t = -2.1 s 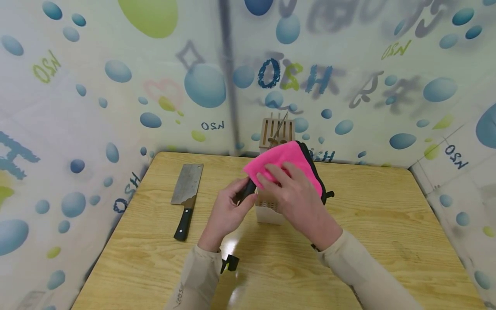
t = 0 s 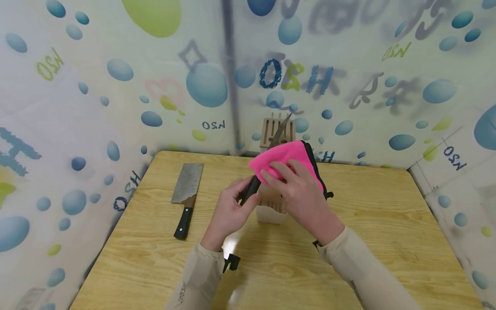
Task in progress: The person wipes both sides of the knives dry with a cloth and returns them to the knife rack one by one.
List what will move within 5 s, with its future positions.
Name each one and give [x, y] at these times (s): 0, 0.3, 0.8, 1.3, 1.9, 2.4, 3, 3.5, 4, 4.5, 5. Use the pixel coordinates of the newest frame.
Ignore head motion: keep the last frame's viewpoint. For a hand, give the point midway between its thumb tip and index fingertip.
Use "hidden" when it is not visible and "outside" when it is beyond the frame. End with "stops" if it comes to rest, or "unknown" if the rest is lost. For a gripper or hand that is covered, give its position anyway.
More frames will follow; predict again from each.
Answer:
black striped cleaver: [270, 148] [269, 149] [269, 155] [269, 156] [271, 158] [274, 160] [272, 157] [270, 152] [270, 154] [276, 161] [283, 164]
pink cloth with black edge: [285, 161] [289, 156] [301, 149] [310, 146] [320, 142] [321, 144] [306, 156] [297, 161] [297, 159] [317, 146] [325, 131]
left hand: [255, 185] [256, 187] [255, 192] [252, 197] [251, 198] [253, 198] [254, 196] [253, 195] [253, 197] [256, 199] [259, 201]
right hand: [267, 176] [272, 171] [284, 160] [295, 156] [305, 147] [303, 151] [289, 168] [278, 177] [282, 170] [300, 153] [310, 136]

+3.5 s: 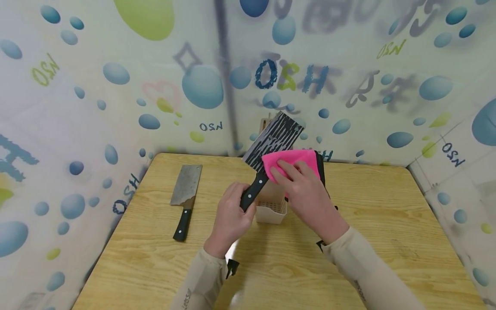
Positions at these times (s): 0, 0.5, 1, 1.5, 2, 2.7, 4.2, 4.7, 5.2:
black striped cleaver: [266, 152] [267, 155] [273, 161] [279, 164] [274, 161] [270, 165] [271, 161] [275, 159] [274, 158]
pink cloth with black edge: [293, 161] [293, 159] [312, 145] [321, 130] [314, 134] [299, 145] [300, 138] [309, 131] [312, 130]
right hand: [275, 177] [278, 170] [296, 153] [305, 136] [294, 141] [275, 156] [283, 148] [292, 139] [296, 140]

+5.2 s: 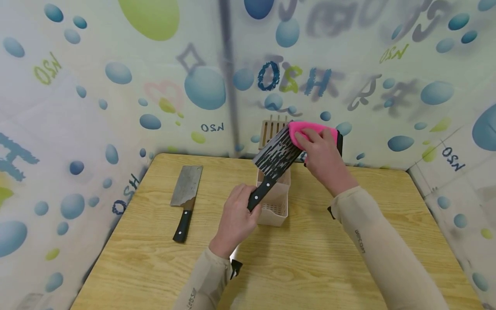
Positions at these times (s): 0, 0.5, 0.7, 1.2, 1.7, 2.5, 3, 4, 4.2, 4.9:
black striped cleaver: [276, 160] [275, 160] [273, 161] [269, 158] [270, 151] [269, 155] [270, 154] [269, 159] stops
pink cloth with black edge: [315, 133] [312, 139] [308, 144] [297, 154] [291, 165] [287, 179] [287, 172] [298, 158] [300, 155] [309, 142]
right hand: [298, 143] [293, 149] [290, 155] [279, 168] [271, 180] [262, 195] [265, 187] [280, 169] [283, 165] [294, 150]

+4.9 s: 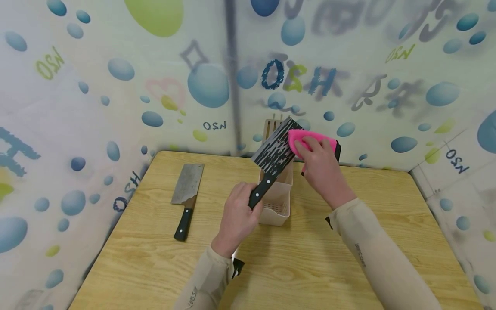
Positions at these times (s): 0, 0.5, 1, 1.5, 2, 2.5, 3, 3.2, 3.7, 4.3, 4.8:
black striped cleaver: [274, 158] [275, 158] [275, 159] [271, 156] [272, 151] [272, 153] [273, 152] [273, 151] [274, 146] [273, 170] [275, 174]
pink cloth with black edge: [313, 141] [319, 138] [311, 147] [300, 159] [293, 166] [290, 174] [288, 171] [288, 168] [289, 160] [299, 151] [295, 151]
right hand: [298, 150] [302, 145] [292, 157] [282, 170] [276, 181] [266, 192] [267, 189] [271, 183] [268, 172] [273, 157] [266, 162]

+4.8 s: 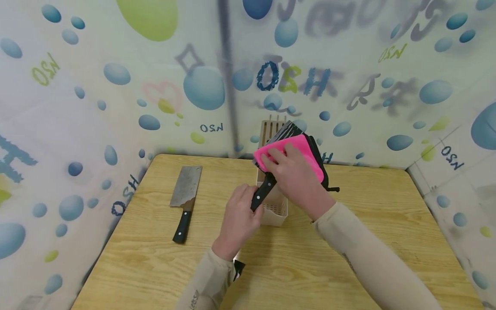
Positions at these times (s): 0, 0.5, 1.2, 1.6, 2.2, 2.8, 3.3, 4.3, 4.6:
black striped cleaver: [271, 175] [273, 173] [275, 163] [276, 162] [275, 161] [269, 157] [265, 148] [270, 146] [276, 143]
pink cloth with black edge: [291, 151] [294, 149] [302, 135] [306, 130] [310, 135] [298, 151] [288, 156] [278, 165] [283, 158]
left hand: [256, 197] [256, 196] [255, 195] [256, 195] [255, 194] [255, 192] [256, 188] stops
right hand: [262, 162] [268, 161] [286, 141] [297, 133] [295, 142] [280, 160] [270, 168] [262, 184] [268, 174]

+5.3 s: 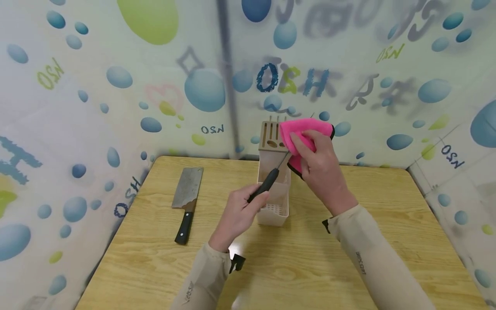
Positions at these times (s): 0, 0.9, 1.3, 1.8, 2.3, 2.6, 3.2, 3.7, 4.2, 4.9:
black striped cleaver: [282, 162] [289, 129] [271, 165] [275, 165] [277, 163] [278, 162] [269, 158] [263, 150] [255, 144] [253, 143]
pink cloth with black edge: [305, 134] [283, 150] [289, 143] [299, 130] [305, 129] [308, 133] [326, 157] [329, 182] [332, 194] [340, 201]
left hand: [264, 197] [256, 190] [256, 191] [256, 196] [254, 197] [254, 198] [249, 193] [241, 186] [234, 177] [232, 170]
right hand: [292, 144] [265, 169] [273, 155] [287, 138] [298, 134] [303, 136] [326, 157] [328, 179] [324, 190] [299, 181]

